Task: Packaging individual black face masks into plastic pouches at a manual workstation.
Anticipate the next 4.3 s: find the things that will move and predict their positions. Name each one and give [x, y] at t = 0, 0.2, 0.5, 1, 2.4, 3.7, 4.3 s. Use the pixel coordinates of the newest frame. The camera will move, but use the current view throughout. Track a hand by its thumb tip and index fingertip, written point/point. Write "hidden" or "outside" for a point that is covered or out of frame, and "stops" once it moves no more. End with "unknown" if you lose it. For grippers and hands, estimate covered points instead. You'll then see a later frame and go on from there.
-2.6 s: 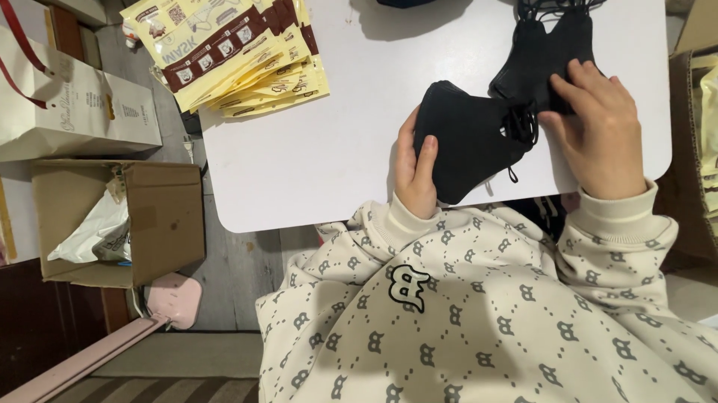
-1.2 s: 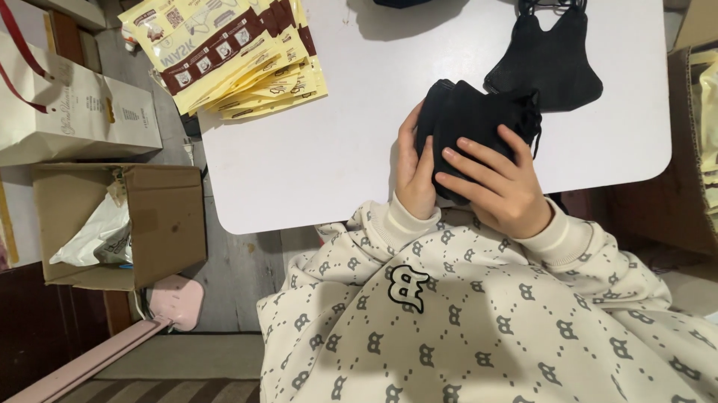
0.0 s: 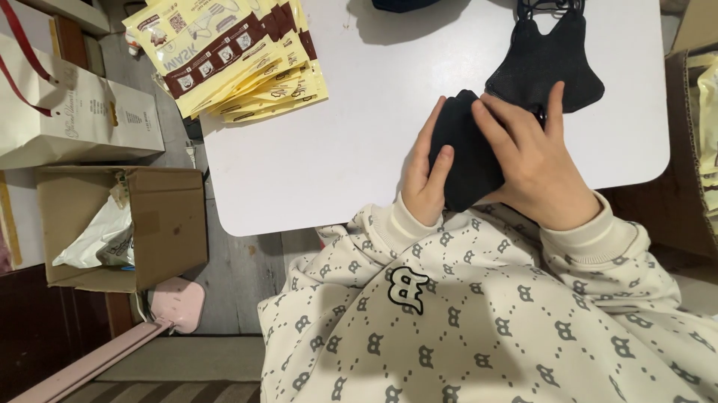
stack of black face masks: [469, 151] [469, 151] [466, 151] [448, 134] [457, 136] [466, 154] [444, 134]
black face mask: [545, 67] [545, 67] [545, 67] [540, 63] [468, 128] hidden hidden
left hand: [447, 147]/[439, 104] [455, 151]/[441, 104] [449, 148]/[431, 104] [419, 139]/[396, 108] [408, 141]/[399, 106] [446, 153]/[430, 110] [411, 140]/[385, 108]
right hand: [454, 194]/[478, 104] [452, 188]/[472, 108] [462, 213]/[478, 108] [538, 114]/[545, 84] [443, 196]/[432, 168] [464, 204]/[476, 110] [555, 111]/[557, 99]

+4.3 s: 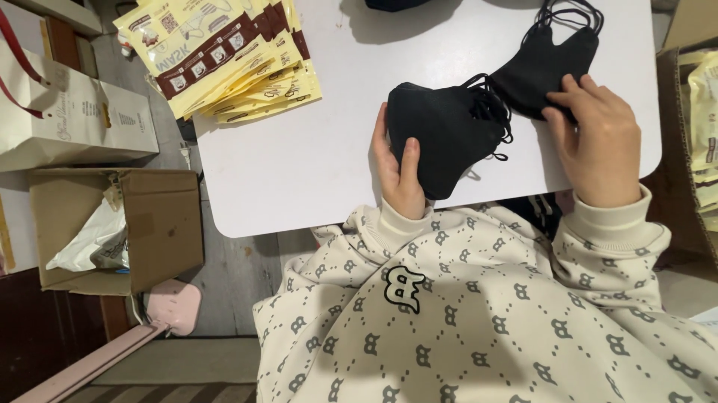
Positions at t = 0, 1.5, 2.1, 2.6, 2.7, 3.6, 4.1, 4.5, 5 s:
stack of black face masks: [441, 134] [453, 133] [469, 143] [438, 133] [439, 131] [462, 134] [469, 138] [480, 141] [479, 139]
black face mask: [543, 74] [455, 129] hidden hidden hidden hidden hidden hidden hidden
black face mask: hidden [557, 89] [557, 89] [548, 88] [548, 85] [474, 128] hidden hidden hidden
left hand: [408, 141]/[382, 108] [422, 146]/[397, 107] [457, 172]/[456, 135] [410, 139]/[404, 113] [411, 138]/[403, 113] [412, 142]/[408, 115] [441, 174]/[435, 139] [473, 183]/[476, 145] [458, 179]/[480, 157]
right hand: [551, 110]/[553, 98] [441, 209]/[438, 162] [479, 161]/[499, 103] [534, 129]/[550, 101] [544, 118]/[553, 104] [441, 191]/[429, 157] [478, 186]/[528, 145] [480, 164]/[513, 112] [489, 156]/[507, 118]

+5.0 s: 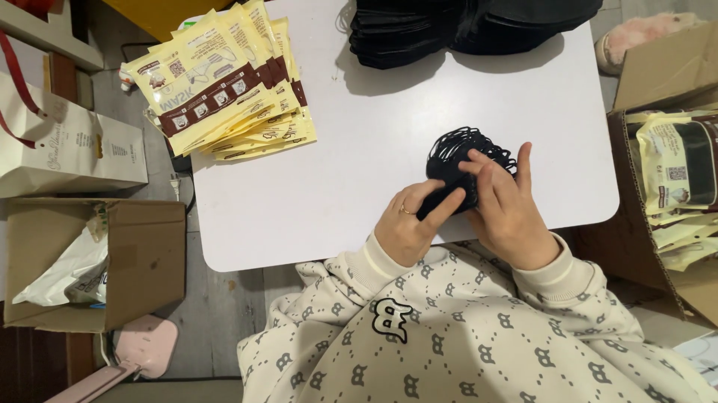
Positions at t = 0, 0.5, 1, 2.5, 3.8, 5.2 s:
stack of black face masks: [460, 179] [466, 190] [468, 210] [447, 229] [473, 198] [456, 172]
yellow plastic mask pouch: [197, 84] [197, 84] [197, 84] [416, 118] [418, 106] [434, 138]
left hand: [442, 214]/[461, 195] [437, 212]/[443, 186] [381, 204]/[364, 153] [410, 171]/[416, 160] [444, 185]/[418, 148] [468, 206]/[449, 175]
right hand: [470, 193]/[483, 162] [470, 201]/[499, 147] [465, 221]/[483, 196] [446, 233]/[445, 197] [487, 189]/[552, 122] [473, 198]/[489, 192]

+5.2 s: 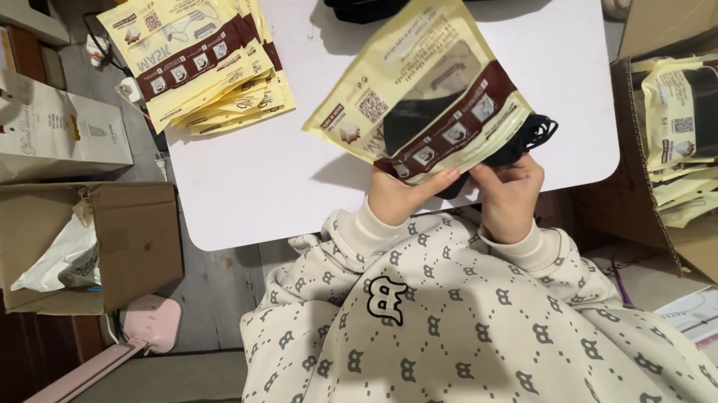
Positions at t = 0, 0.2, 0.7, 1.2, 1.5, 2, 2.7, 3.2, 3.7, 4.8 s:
stack of black face masks: [449, 137] [448, 137] [435, 123] [431, 119] [422, 112] [467, 145] [449, 114] [456, 210] [449, 208] [446, 205]
yellow plastic mask pouch: [421, 98] [416, 106] [435, 114] [437, 117] [427, 114] [463, 133] [490, 100] [457, 189] [448, 191] [446, 187]
left hand: [461, 172]/[440, 140] [440, 162]/[424, 133] [453, 173]/[424, 126] [447, 171]/[427, 124] [440, 169]/[417, 123] [472, 185]/[449, 131] [370, 154]/[326, 108] [436, 198]/[430, 167] [439, 173]/[429, 159] [421, 157]/[425, 156]
right hand: [467, 164]/[484, 157] [464, 156]/[475, 154] [464, 163]/[465, 174] [477, 196]/[498, 124] [501, 198]/[488, 147] [494, 150]/[516, 107] [505, 149]/[548, 115] [496, 156]/[493, 156] [475, 148]/[477, 157] [499, 139]/[490, 158]

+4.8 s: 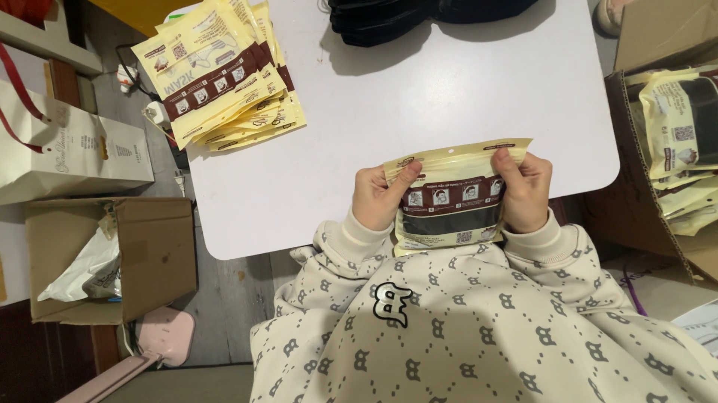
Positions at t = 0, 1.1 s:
left hand: [424, 167]/[429, 166] [436, 186]/[438, 175]
right hand: [501, 150]/[494, 168] [464, 176]/[467, 173]

